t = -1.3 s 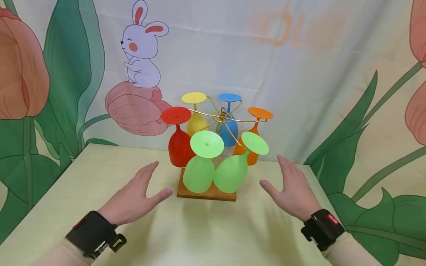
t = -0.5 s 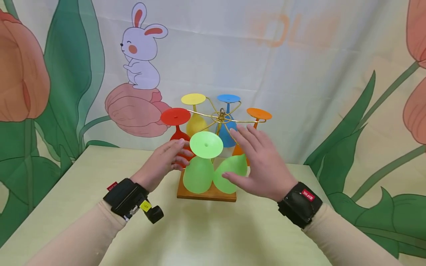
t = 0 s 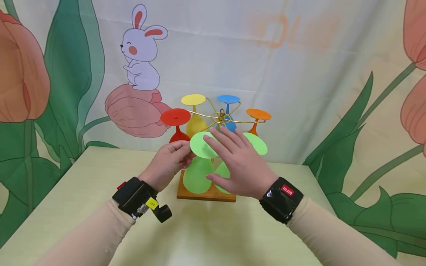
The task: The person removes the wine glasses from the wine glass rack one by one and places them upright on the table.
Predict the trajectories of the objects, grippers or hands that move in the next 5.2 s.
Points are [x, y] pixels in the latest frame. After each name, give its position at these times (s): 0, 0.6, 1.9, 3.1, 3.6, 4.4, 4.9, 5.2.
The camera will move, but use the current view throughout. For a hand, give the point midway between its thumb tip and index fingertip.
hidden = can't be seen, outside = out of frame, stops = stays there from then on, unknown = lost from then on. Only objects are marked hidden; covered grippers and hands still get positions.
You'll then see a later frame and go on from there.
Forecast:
green plastic wine glass: [199, 171] [200, 171] [202, 170] [210, 175] [209, 190] [195, 237] [197, 217] [205, 211]
left hand: [194, 146] [198, 144] [197, 144] [198, 145] [194, 150] [182, 160] [200, 187] [205, 208]
right hand: [203, 154] [205, 151] [207, 138] [221, 145] [225, 157] [211, 198] [206, 212] [201, 214]

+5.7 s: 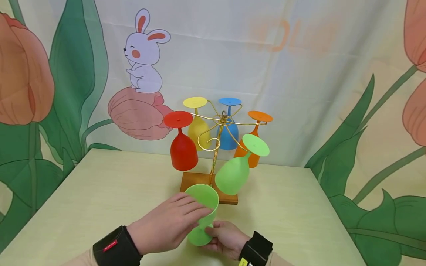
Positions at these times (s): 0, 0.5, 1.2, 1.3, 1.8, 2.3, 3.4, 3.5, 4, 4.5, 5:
green plastic wine glass: [204, 214] [196, 210] [133, 178] [123, 176] [97, 174] stops
left hand: [201, 210] [189, 207] [138, 176] [130, 173] [107, 169] [109, 167] [197, 152] [204, 152] [212, 145] stops
right hand: [198, 216] [207, 209] [239, 191] [241, 193] [239, 196] [238, 196] [258, 160] [257, 160] [258, 157] [247, 145] [247, 148]

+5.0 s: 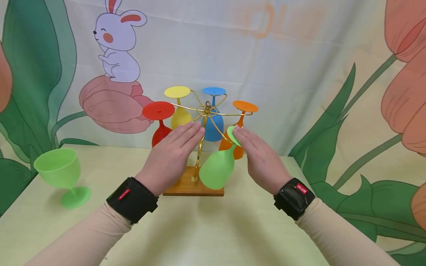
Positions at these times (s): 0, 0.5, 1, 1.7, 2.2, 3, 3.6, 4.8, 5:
green plastic wine glass: [220, 163] [216, 163] [216, 150] [237, 168] [217, 204] [217, 197] [216, 202] [198, 196] [185, 192]
left hand: [195, 139] [195, 140] [195, 140] [194, 140] [193, 139] [207, 153] [214, 201] [189, 196] [177, 193]
right hand: [233, 140] [227, 137] [230, 123] [244, 141] [233, 179] [220, 198] [211, 200] [211, 196] [216, 190]

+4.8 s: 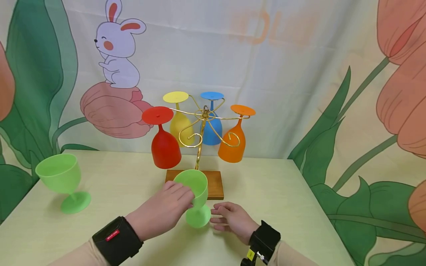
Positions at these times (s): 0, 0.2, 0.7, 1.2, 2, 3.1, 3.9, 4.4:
green plastic wine glass: [196, 198] [183, 195] [140, 180] [121, 168] [117, 165] [111, 163] stops
left hand: [188, 199] [176, 196] [142, 183] [127, 167] [124, 161] [138, 143] [200, 147] [197, 142]
right hand: [211, 199] [215, 193] [226, 184] [231, 186] [227, 193] [228, 195] unknown

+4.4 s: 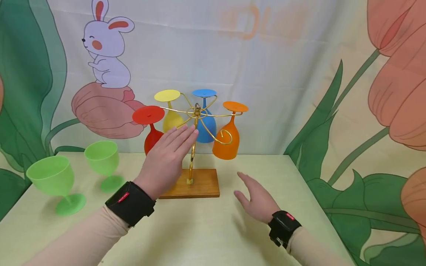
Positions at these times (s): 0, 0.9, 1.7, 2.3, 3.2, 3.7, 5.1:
orange plastic wine glass: [228, 136] [229, 136] [229, 142] [218, 136] [229, 126] [245, 163] [212, 198]
right hand: [229, 176] [224, 112] [226, 116] [213, 107] [232, 102] [244, 137] [219, 187]

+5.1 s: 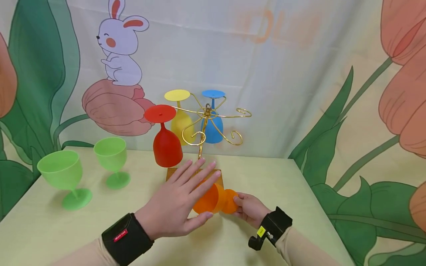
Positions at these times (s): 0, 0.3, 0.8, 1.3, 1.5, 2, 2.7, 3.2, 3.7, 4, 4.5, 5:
orange plastic wine glass: [216, 199] [217, 200] [214, 199] [209, 201] [207, 203] [173, 195] [118, 178] [105, 181] [105, 181] [108, 175] stops
left hand: [211, 185] [210, 199] [210, 204] [201, 204] [197, 205] [166, 199] [120, 180] [110, 181] [111, 181] [126, 164] [185, 150] [198, 145]
right hand: [224, 189] [217, 194] [213, 196] [210, 202] [210, 202] [219, 193] [236, 183] [235, 185] [235, 185] [236, 186] [236, 187] [239, 183]

